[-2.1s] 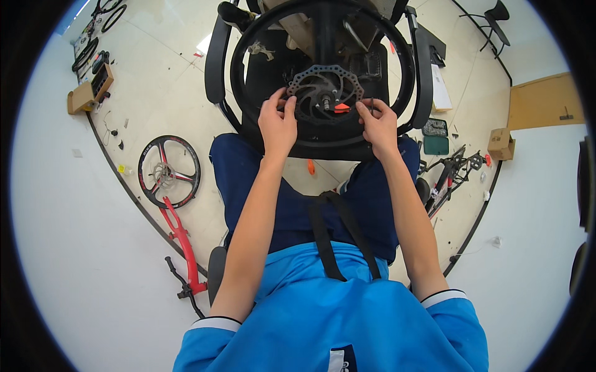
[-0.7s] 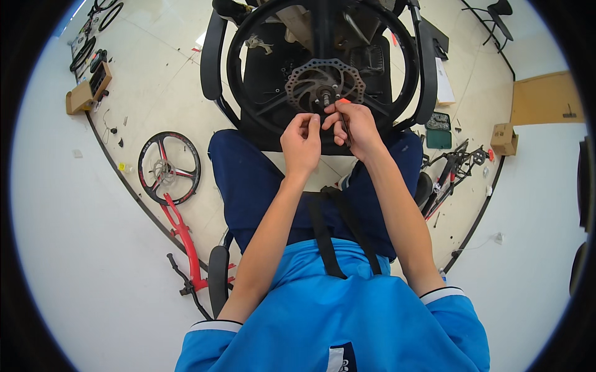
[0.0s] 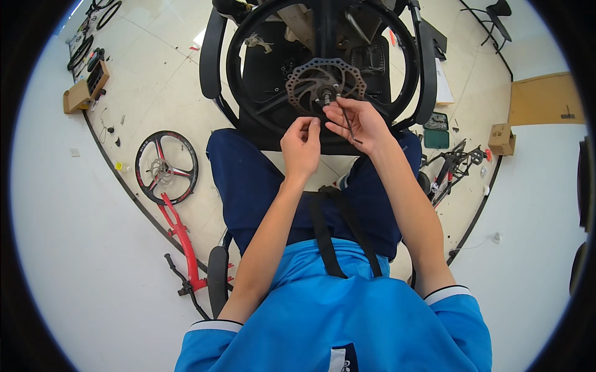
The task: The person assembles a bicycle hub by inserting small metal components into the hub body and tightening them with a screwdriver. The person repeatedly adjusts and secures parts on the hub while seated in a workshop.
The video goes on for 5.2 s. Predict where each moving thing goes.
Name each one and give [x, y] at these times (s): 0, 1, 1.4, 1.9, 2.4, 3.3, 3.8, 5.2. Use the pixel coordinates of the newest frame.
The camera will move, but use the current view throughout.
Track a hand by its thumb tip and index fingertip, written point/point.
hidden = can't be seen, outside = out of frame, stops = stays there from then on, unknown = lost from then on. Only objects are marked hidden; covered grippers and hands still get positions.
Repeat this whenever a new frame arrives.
black L-shaped hex key: [349, 126] [374, 101] [375, 102] [329, 142] [322, 132] [327, 132] [323, 130] [321, 132]
left hand: [317, 121]/[319, 125] [295, 93]/[292, 93] stops
right hand: [341, 98]/[332, 104] [359, 97]/[359, 97] [361, 97]/[360, 98] [329, 118]/[319, 122] [320, 109]/[315, 111] [321, 103]/[316, 109] [320, 102]/[315, 109] [317, 100]/[315, 106]

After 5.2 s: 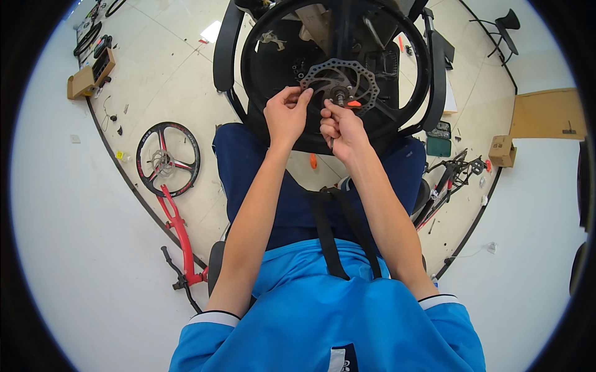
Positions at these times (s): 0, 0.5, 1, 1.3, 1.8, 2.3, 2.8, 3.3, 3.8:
black L-shaped hex key: [331, 132] [333, 130] [335, 131] [335, 132] [335, 134] [368, 136] [337, 152] [322, 128] [326, 126]
left hand: [309, 91]/[303, 93] [309, 90]/[301, 88] [309, 92]/[300, 89] [309, 91]/[301, 89] [307, 97]/[299, 94] [312, 127]/[310, 126] [318, 127]/[310, 122] [322, 129]/[326, 120] [324, 127]/[327, 120]
right hand: [329, 100]/[327, 106] [334, 101]/[326, 107] [331, 100]/[326, 108] [330, 102]/[326, 110] [340, 109]/[328, 111] [373, 118]/[364, 120] [341, 124]/[336, 129] [329, 101]/[323, 107] [332, 102]/[324, 107]

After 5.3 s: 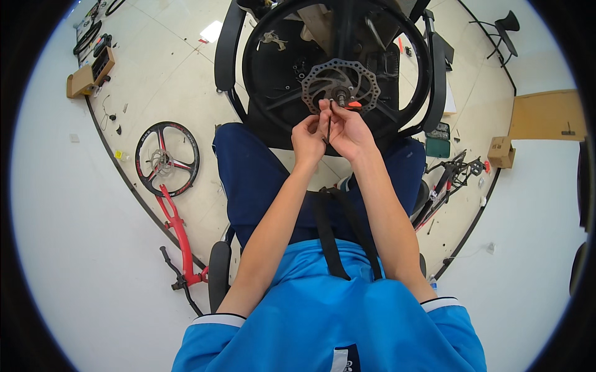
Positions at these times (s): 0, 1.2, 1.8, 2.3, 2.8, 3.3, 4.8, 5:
black L-shaped hex key: [330, 126] [334, 144] [334, 128] [331, 131] [329, 130] [331, 125] [334, 135] [339, 135]
right hand: [334, 100]/[326, 102] [337, 112]/[325, 112] [336, 100]/[320, 101] [332, 101]/[316, 103] [333, 104]/[319, 103] [333, 102]/[327, 101] [340, 113]/[327, 111] [342, 114]/[330, 115]

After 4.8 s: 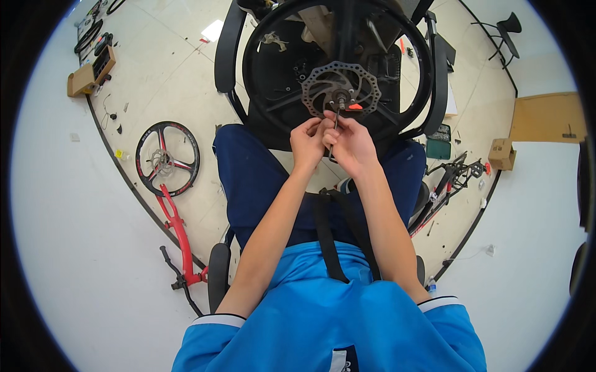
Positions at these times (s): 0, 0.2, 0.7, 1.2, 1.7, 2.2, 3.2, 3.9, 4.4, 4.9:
black L-shaped hex key: [333, 138] [339, 138] [332, 137] [331, 135] [327, 121] [330, 135] [323, 132] [356, 138] [357, 130] [358, 132]
left hand: [325, 123]/[327, 122] [326, 121]/[327, 124] [325, 122]/[326, 121] [326, 128]/[326, 120] [325, 122]/[324, 120] [324, 125]/[325, 122] [325, 121]/[325, 120] [327, 121]/[328, 122] [324, 116]/[327, 122] [317, 112]/[326, 122]
right hand: [340, 116]/[326, 113] [341, 117]/[330, 117] [334, 109]/[327, 113] [334, 109]/[329, 112] [334, 104]/[327, 104] [334, 104]/[329, 107] [332, 104]/[328, 105] [358, 118]/[349, 117] [357, 106]/[350, 107] [357, 105]/[351, 107]

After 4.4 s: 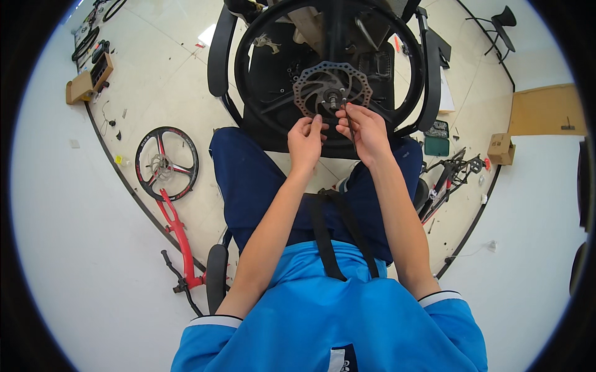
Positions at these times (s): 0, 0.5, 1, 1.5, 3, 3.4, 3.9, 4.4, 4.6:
black L-shaped hex key: [351, 129] [352, 132] [357, 138] [357, 96] hidden [358, 89] [368, 114] [349, 114] [349, 110]
right hand: [350, 106]/[344, 106] [351, 104]/[344, 106] [359, 112]/[350, 115] [398, 68]/[392, 84] [351, 50]/[344, 62] [388, 61]/[374, 72] [371, 120]/[366, 126] [351, 120]/[346, 122] [352, 114]/[349, 110]

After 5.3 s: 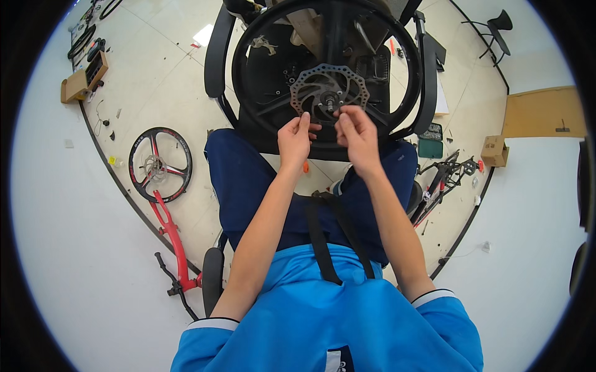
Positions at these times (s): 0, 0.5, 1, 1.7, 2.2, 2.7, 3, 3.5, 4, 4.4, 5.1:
black L-shaped hex key: [338, 112] [352, 101] [352, 99] [353, 89] [351, 96] [349, 91] [351, 101] [337, 106] [348, 102] stops
right hand: [342, 115]/[337, 114] [368, 100]/[364, 98] [370, 97]/[366, 94] [369, 81]/[367, 81] [363, 88]/[363, 88] [362, 82]/[360, 83] [364, 105]/[362, 101] [336, 114]/[330, 118] [360, 105]/[362, 103] [360, 104]/[363, 101] [362, 97]/[365, 95]

